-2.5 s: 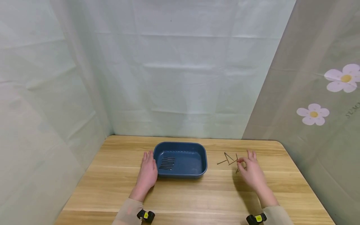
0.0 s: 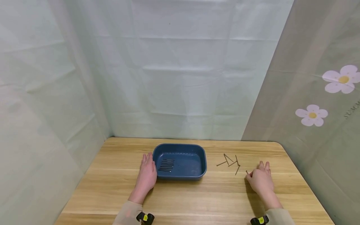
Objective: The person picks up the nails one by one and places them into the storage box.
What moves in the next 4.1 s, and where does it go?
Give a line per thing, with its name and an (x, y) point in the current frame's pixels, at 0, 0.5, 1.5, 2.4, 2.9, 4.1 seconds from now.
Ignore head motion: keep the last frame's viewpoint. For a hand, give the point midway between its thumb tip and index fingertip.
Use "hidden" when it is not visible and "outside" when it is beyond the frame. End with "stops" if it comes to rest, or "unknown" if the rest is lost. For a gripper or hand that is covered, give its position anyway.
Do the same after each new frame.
dark metal nail: (247, 174) (242, 170) (229, 170) (182, 165) (178, 169) (176, 172)
right hand: (245, 180) (239, 176) (227, 173) (180, 167) (176, 170) (172, 172)

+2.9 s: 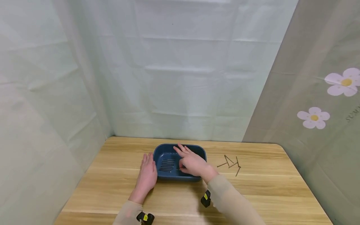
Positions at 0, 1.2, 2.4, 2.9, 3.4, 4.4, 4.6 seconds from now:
right hand: (176, 170) (172, 172) (173, 169) (178, 165) (188, 165) (228, 167) (234, 173)

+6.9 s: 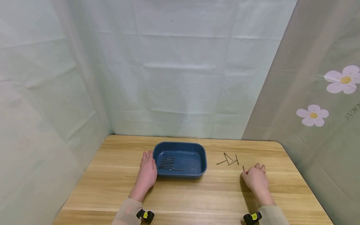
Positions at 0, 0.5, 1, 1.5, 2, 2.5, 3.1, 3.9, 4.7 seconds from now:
dark metal nail: (244, 169) (244, 169) (244, 170) (244, 170) (239, 171) (231, 166) (220, 163) (196, 162) (188, 165)
right hand: (240, 177) (240, 177) (241, 179) (241, 179) (239, 176) (230, 171) (218, 168) (197, 165) (186, 167)

